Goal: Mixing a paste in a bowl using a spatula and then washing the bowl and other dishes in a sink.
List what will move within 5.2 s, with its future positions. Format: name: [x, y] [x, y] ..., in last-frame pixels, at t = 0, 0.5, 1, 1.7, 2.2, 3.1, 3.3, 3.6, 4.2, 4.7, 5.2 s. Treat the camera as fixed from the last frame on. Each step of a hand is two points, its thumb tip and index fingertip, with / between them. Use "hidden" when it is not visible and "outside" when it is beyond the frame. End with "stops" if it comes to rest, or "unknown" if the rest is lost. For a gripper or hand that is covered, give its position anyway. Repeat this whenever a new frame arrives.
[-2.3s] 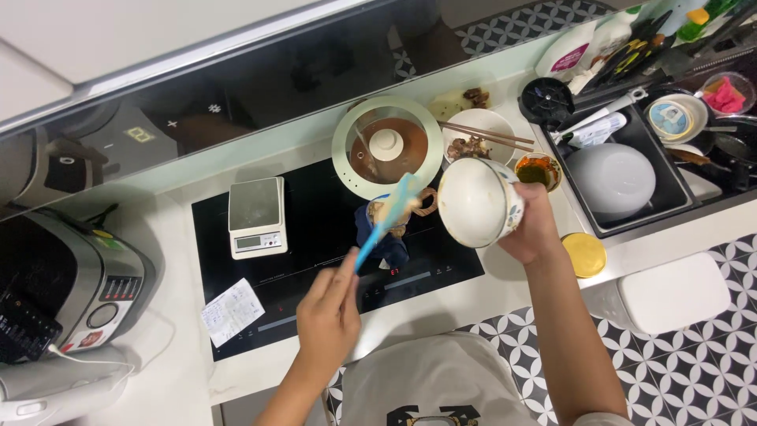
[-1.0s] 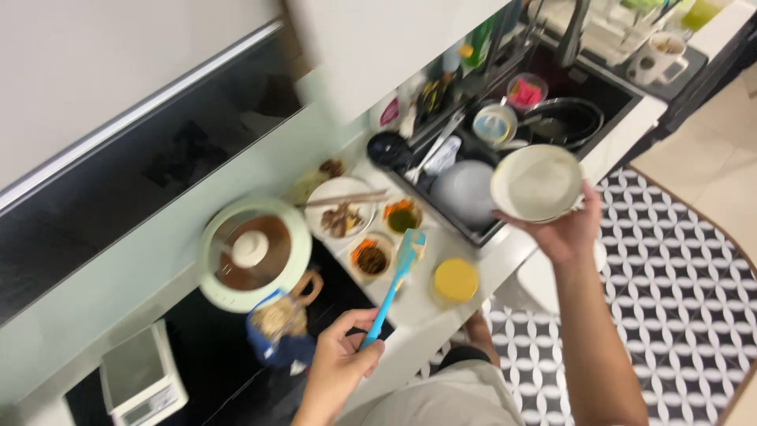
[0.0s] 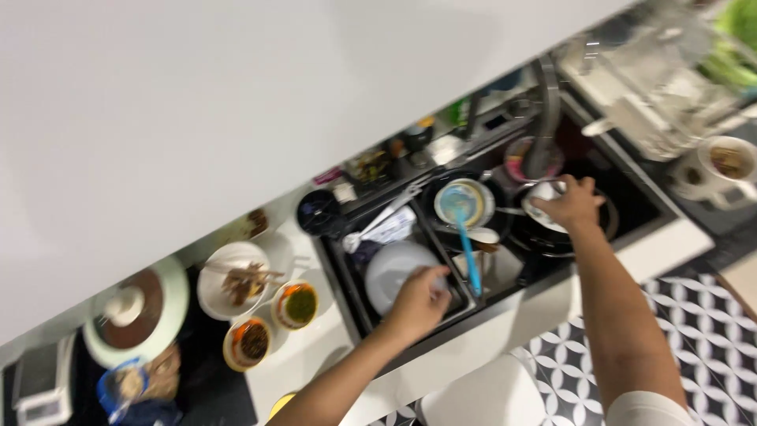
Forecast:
zip bag of beige paste: [125, 386] [125, 386] [125, 386] [100, 400] outside outside outside outside outside [43, 379] [43, 379]
dark blue cloth: [144, 413] [144, 413] [144, 413] [144, 413] [144, 413] [144, 413] [144, 413] [144, 413] outside outside outside
left hand: [443, 292]/[440, 265] [225, 393]/[224, 379] outside/[121, 424] outside outside outside outside outside outside outside outside

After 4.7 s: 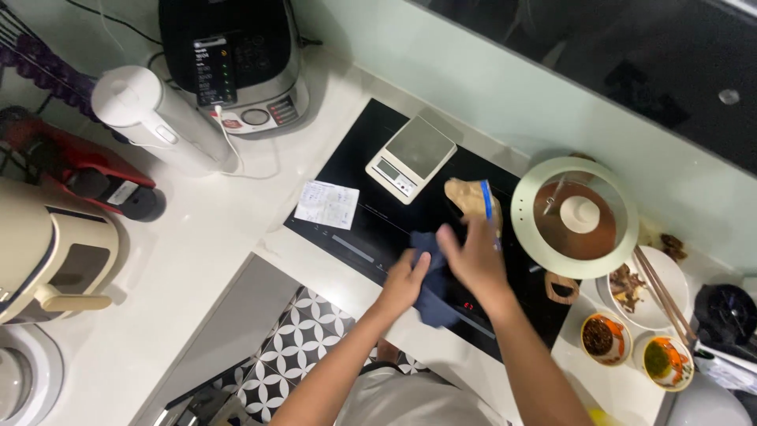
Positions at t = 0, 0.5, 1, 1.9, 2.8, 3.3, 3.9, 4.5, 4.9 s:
dark blue cloth: [433, 280] [453, 292] [361, 238] [385, 101] [339, 128] [312, 308] [164, 391] [262, 248] [294, 273]
white paper note: [326, 205] [317, 208] [268, 215] [202, 242] [185, 265] [283, 199] [310, 164] stops
left hand: [424, 254]/[409, 253] [314, 221]/[286, 215] [251, 231]/[245, 236] [181, 263]/[178, 268] [165, 292]/[165, 295] [263, 218]/[250, 217] [147, 378]/[101, 389] [248, 242]/[236, 205] [278, 285]/[262, 255]
right hand: [456, 225]/[472, 216] [456, 261]/[443, 273] [349, 245]/[338, 219] [354, 114]/[369, 87] [310, 132]/[327, 111] [267, 283]/[259, 267] [274, 243]/[272, 227] [320, 207]/[321, 185] [397, 284]/[404, 269]

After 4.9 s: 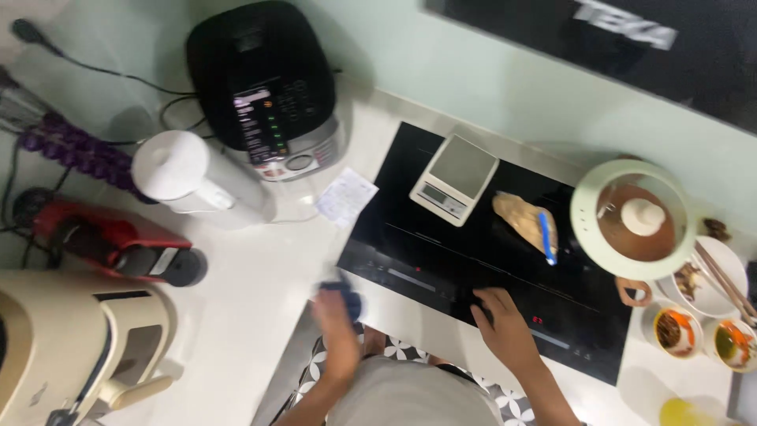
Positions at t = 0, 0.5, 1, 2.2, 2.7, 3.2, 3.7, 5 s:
zip bag of beige paste: [528, 224] [528, 224] [528, 224] [528, 224] [528, 224] [536, 217] [548, 277] [641, 421]
dark blue cloth: [342, 299] [446, 274] [551, 329] [630, 387] [599, 397] [567, 360] [567, 360] hidden
jar with yellow lid: [686, 414] [686, 414] [686, 414] outside outside outside outside outside
left hand: [334, 318]/[316, 291] [469, 282]/[494, 263] [610, 374]/[639, 353] outside/[667, 403] outside/[653, 419] [580, 298]/[582, 284] [577, 257]/[581, 255] [742, 424]/[736, 425]
right hand: [472, 308]/[476, 290] [585, 385]/[591, 370] [648, 422]/[653, 407] outside outside outside [615, 356]/[630, 341] outside

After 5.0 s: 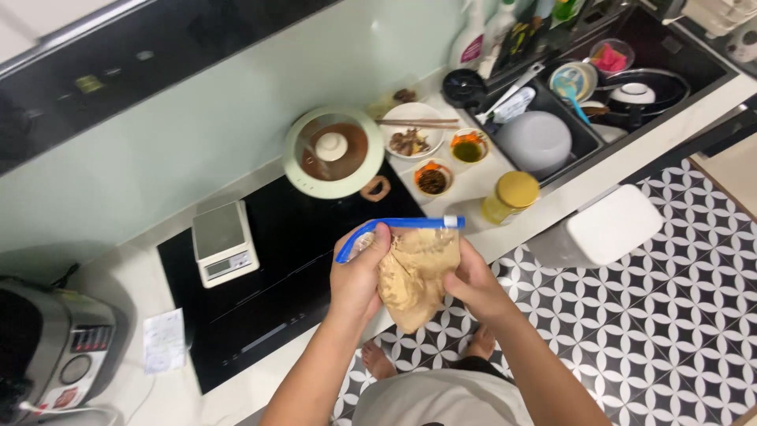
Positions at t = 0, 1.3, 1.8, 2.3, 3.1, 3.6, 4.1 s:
zip bag of beige paste: [413, 270] outside outside outside outside hidden hidden
left hand: [391, 231]/[399, 231] outside outside outside outside outside outside
right hand: [426, 277]/[424, 240] outside outside outside outside unknown

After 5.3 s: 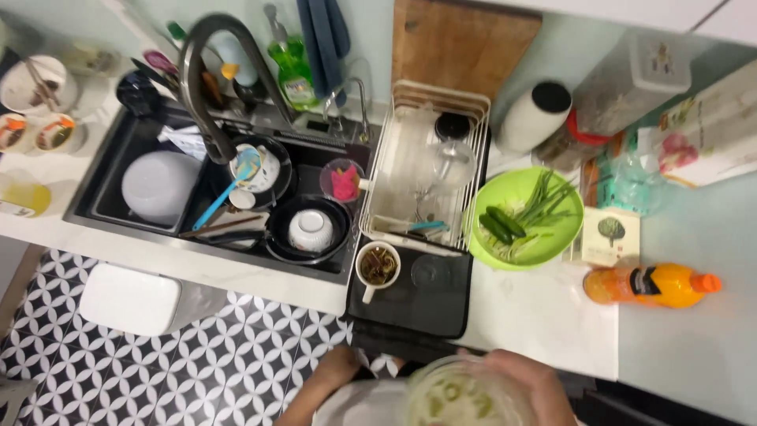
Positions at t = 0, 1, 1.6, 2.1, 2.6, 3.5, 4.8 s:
plastic cup of green drink: [464, 396] [433, 423] [437, 345] [457, 369] [460, 364] [479, 307] [378, 191]
left hand: [358, 365]/[352, 367] [327, 308]/[325, 311] [328, 323]/[319, 296] [328, 322]/[318, 298] [328, 323]/[318, 297] [324, 323]/[311, 296] [263, 237]/[267, 239]
right hand: [481, 383]/[487, 357] outside/[471, 424] outside/[456, 402] outside/[469, 411] [501, 416]/[481, 404] [518, 409]/[500, 366] [310, 220]/[313, 210]

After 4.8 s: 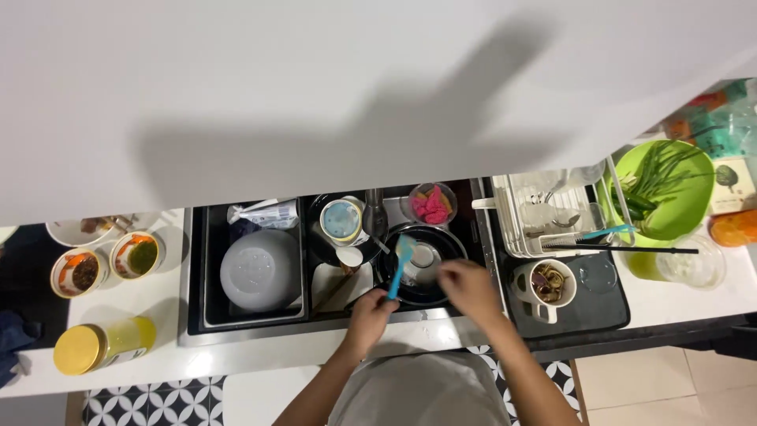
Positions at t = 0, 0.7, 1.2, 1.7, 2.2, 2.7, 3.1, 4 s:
light blue spatula: [399, 270] [410, 265] [412, 294] [380, 287] [378, 287] [380, 289] [390, 287] [388, 314]
pink dishcloth: [432, 206] [424, 203] [418, 241] [378, 256] [387, 262] [389, 266] [390, 247] [379, 269]
left hand: [394, 302]/[393, 302] [416, 299]/[404, 296] [425, 237]/[419, 224] [379, 249]/[373, 240] [390, 259]/[393, 254] [392, 261]/[385, 251] [388, 247]/[396, 235] [387, 257]/[403, 248]
right hand: [449, 273]/[446, 262] [431, 198]/[431, 193] [427, 211]/[420, 208] [376, 57]/[372, 65] [375, 56]/[367, 70] [384, 57]/[372, 74] [418, 108]/[400, 126] [377, 272]/[380, 237]

